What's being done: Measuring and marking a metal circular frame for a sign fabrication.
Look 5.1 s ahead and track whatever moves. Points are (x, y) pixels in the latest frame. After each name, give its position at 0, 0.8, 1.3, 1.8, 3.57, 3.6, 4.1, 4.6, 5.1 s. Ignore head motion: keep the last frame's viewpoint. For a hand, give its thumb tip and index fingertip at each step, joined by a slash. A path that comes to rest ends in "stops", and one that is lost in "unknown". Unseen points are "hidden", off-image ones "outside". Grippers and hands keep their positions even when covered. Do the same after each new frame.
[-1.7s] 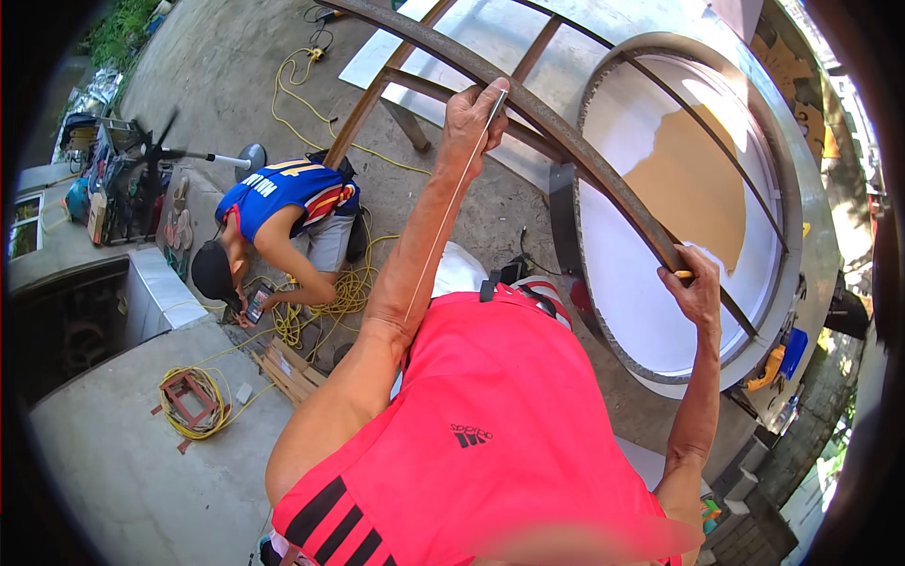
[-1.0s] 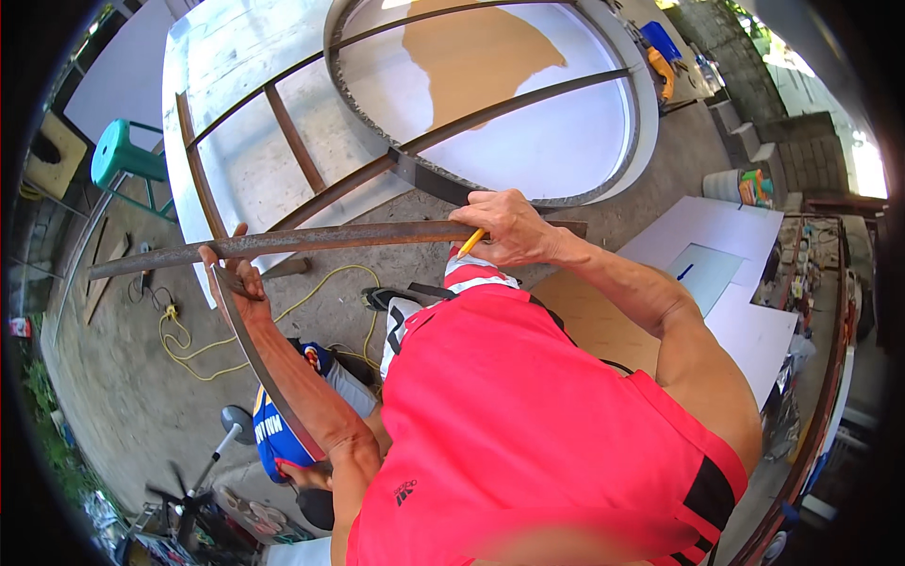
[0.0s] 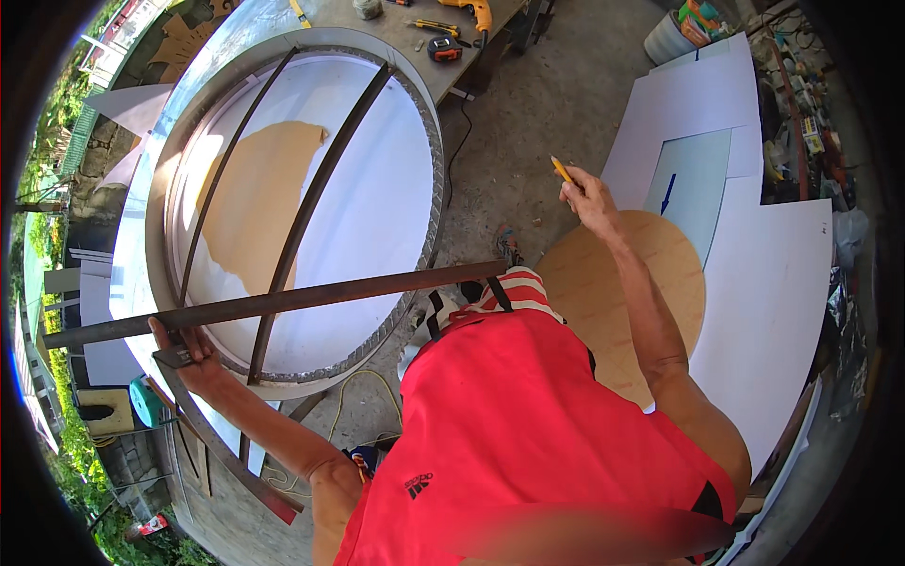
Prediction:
long rusty metal bar: (276, 301) (341, 115) (340, 60) (390, 44) outside outside outside outside outside
steel try square: (198, 417) (225, 186) (298, 106) (441, 63) (506, 21) (506, 20) (501, 6) (487, 19) outside
yellow pencil: (563, 171) (504, 62) (445, 71) (440, 38) (433, 34) stops
black and orange tape measure: (444, 50) (444, 50) (433, 52) (425, 23) (410, 17) stops
left hand: (147, 331)/(166, 331) (210, 95)/(226, 87) (238, 58)/(266, 57) (318, 42)/(335, 46) (429, 4)/(441, 9) (430, 3)/(442, 8) outside (462, 3)/(470, 10) outside
right hand: (563, 185)/(556, 176) (505, 76)/(496, 60) (449, 65)/(425, 61) (438, 30)/(416, 33) outside outside outside outside outside

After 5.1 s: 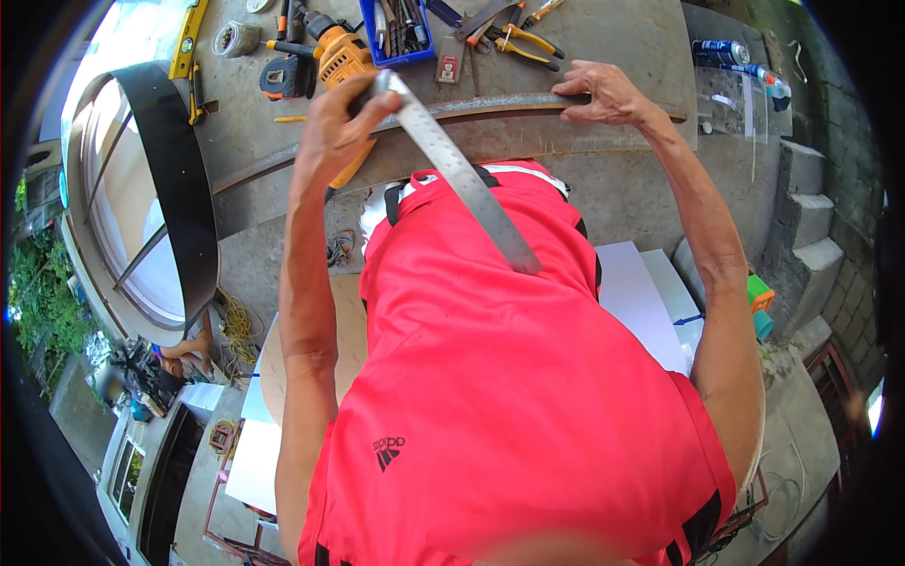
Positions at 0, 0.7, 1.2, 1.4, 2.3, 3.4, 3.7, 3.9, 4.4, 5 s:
long rusty metal bar: (452, 109) (477, 101) (482, 100) (478, 102) (481, 109) (478, 109) (479, 109) (479, 111) (473, 120) (473, 120)
steel try square: (441, 149) (510, 135) (510, 133) (512, 126) (512, 133) (510, 141) stops
small white chalk piece: hidden hidden hidden hidden hidden hidden hidden hidden (566, 107) (527, 101)
left hand: (392, 94)/(385, 85) (498, 101)/(487, 69) (499, 79)/(490, 74) (498, 79)/(487, 79) (505, 93)/(488, 85) (504, 99)/(488, 87) (504, 99)/(490, 89) (503, 102)/(490, 90) stops
right hand: (568, 114)/(557, 91) (556, 96)/(547, 72) (561, 97)/(556, 78) (562, 100)/(560, 81) (562, 108)/(559, 91) (561, 113)/(558, 91) (561, 113)/(559, 91) (561, 115)/(559, 94) (559, 116)/(559, 81) (534, 103)/(535, 96)

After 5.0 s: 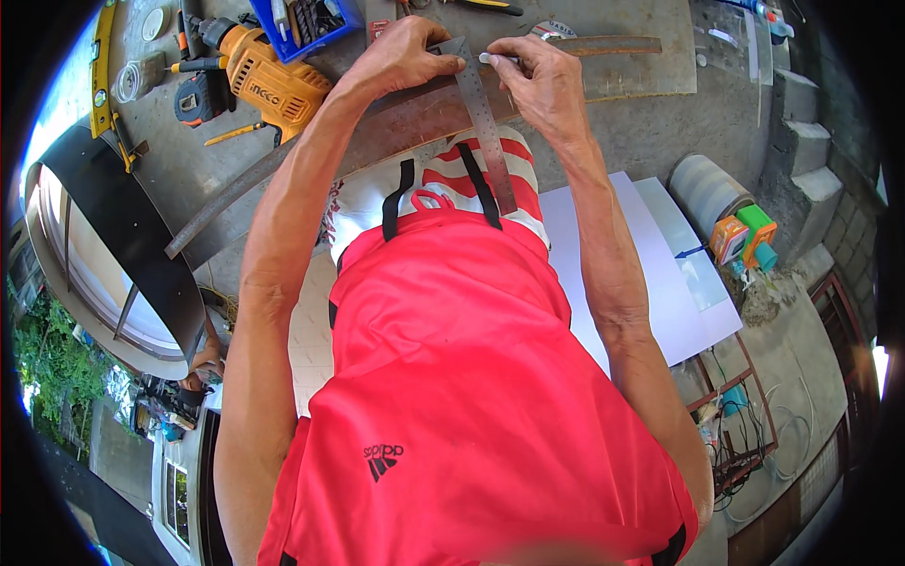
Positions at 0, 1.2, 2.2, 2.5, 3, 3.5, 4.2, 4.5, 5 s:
long rusty metal bar: (428, 85) (428, 85) (428, 85) (428, 85) (420, 80) (334, 116) (352, 98) (336, 108) (324, 119)
steel try square: (478, 106) (479, 105) (479, 106) (479, 106) (468, 87) (496, 81) (324, 172) (279, 177) (279, 187)
small white chalk piece: (486, 58) (482, 56) (481, 72) (482, 90) (485, 118) (503, 113) (341, 194) (312, 196) (272, 199)
left hand: (463, 68)/(445, 50) (463, 65)/(443, 47) (459, 68)/(442, 51) (461, 65)/(443, 43) (455, 59)/(434, 38) (252, 153)/(238, 130) (227, 176)/(234, 154) (216, 159)/(235, 140) (250, 159)/(265, 140)
right hand: (495, 60)/(495, 50) (489, 55)/(488, 50) (488, 72)/(485, 65) (499, 81)/(496, 75) (490, 114)/(483, 117) (507, 112)/(500, 111) (348, 192)/(344, 191) (277, 184)/(281, 181) (269, 194)/(274, 193)

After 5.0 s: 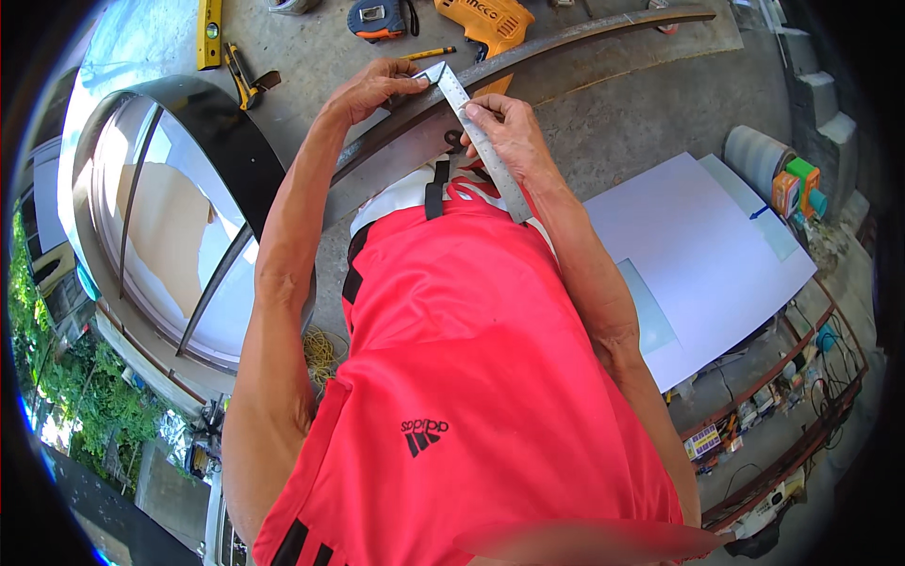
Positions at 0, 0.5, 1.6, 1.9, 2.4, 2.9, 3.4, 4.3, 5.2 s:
long rusty metal bar: (488, 68) (488, 85) (499, 103) (499, 101) (501, 100) (501, 100) (500, 103) (530, 87) (530, 86)
steel try square: (464, 113) (475, 114) (485, 128) (485, 127) (485, 127) (485, 126) (487, 127) (493, 137) (496, 137)
small white chalk piece: (465, 117) (484, 125) (497, 149) (498, 149) (498, 149) (498, 148) (500, 150) (488, 108) (491, 104)
left hand: (430, 84)/(429, 80) (454, 96)/(454, 98) (469, 111)/(464, 122) (469, 109)/(463, 121) (470, 110)/(466, 122) (471, 111)/(466, 122) stops
right hand: (468, 107)/(463, 115) (488, 119)/(483, 125) (502, 144)/(497, 149) (505, 144)/(498, 149) (505, 143)/(498, 148) (504, 142)/(498, 148) (506, 141)/(502, 145) (493, 105)/(493, 104) (499, 102)/(500, 100)

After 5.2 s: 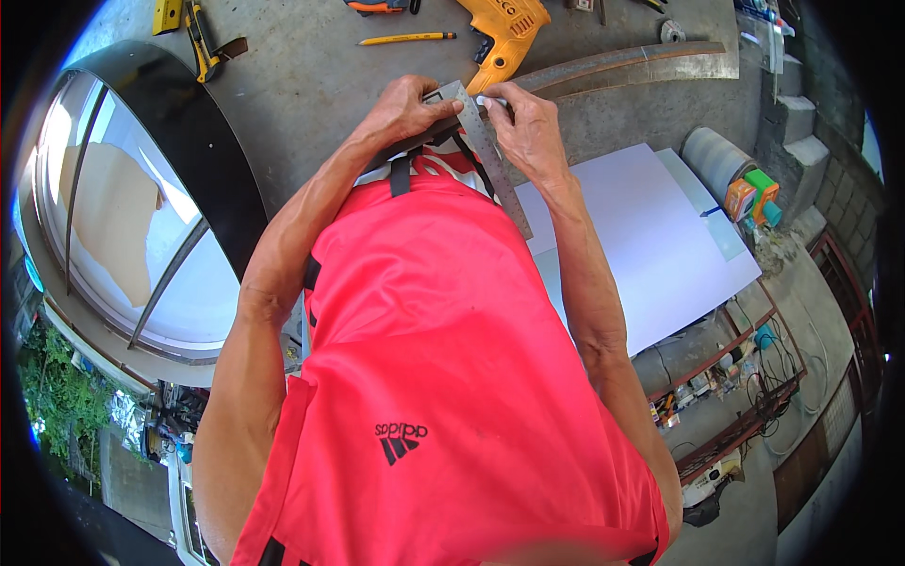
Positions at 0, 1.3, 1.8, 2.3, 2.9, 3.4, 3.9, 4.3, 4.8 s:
long rusty metal bar: (520, 83) (526, 87) (501, 95) (502, 98) (541, 89) (651, 36) outside (281, 118) (268, 214)
steel try square: (478, 133) (479, 139) (474, 142) (469, 142) (416, 49) (344, 78) (316, 94) stops
left hand: (461, 107)/(441, 109) (459, 108)/(443, 114) (454, 106)/(442, 114) (458, 114)/(433, 108) (341, 33)/(328, 63) (283, 58)/(262, 72) (402, 149)/(364, 110) (394, 241)/(352, 217) (362, 300)/(356, 298)
right hand: (490, 101)/(491, 97) (485, 104)/(484, 102) (529, 129)/(521, 128) (530, 76)/(521, 82) (601, 70)/(597, 64) (702, 23)/(691, 2) outside (265, 154)/(248, 118) (359, 84)/(351, 85)

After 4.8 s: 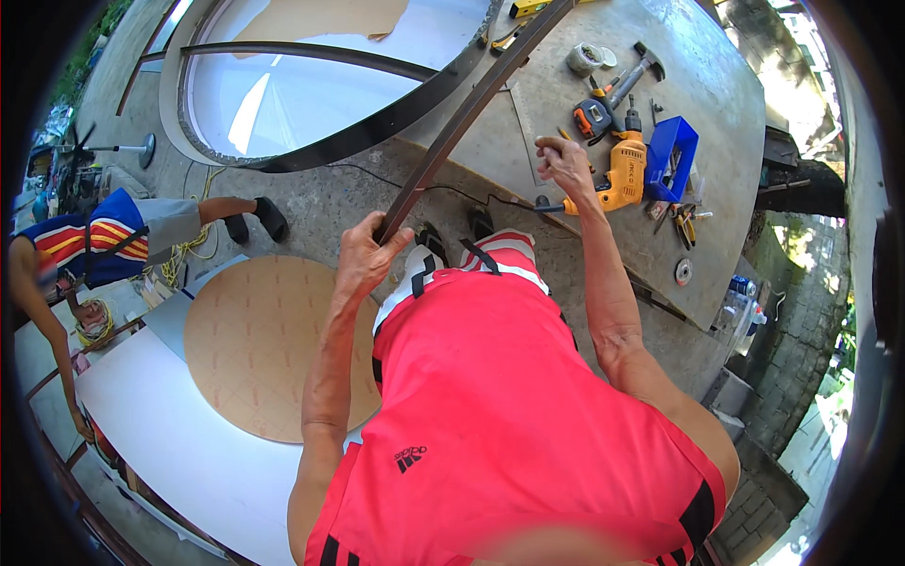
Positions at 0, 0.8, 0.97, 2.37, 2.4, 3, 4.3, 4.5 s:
long rusty metal bar: (467, 113) (302, 158) (283, 163) (171, 18) (168, 15) (134, 26) (117, 74) (114, 68)
left hand: (412, 229)/(396, 231) (357, 245)/(356, 256) (334, 253)/(334, 261) (178, 97)/(177, 115) (175, 94)/(176, 112) (134, 85)/(137, 95) (115, 95)/(116, 103) (112, 96)/(111, 103)
right hand: (543, 143)/(534, 141) (496, 107)/(494, 102) (418, 74)/(415, 68) unknown

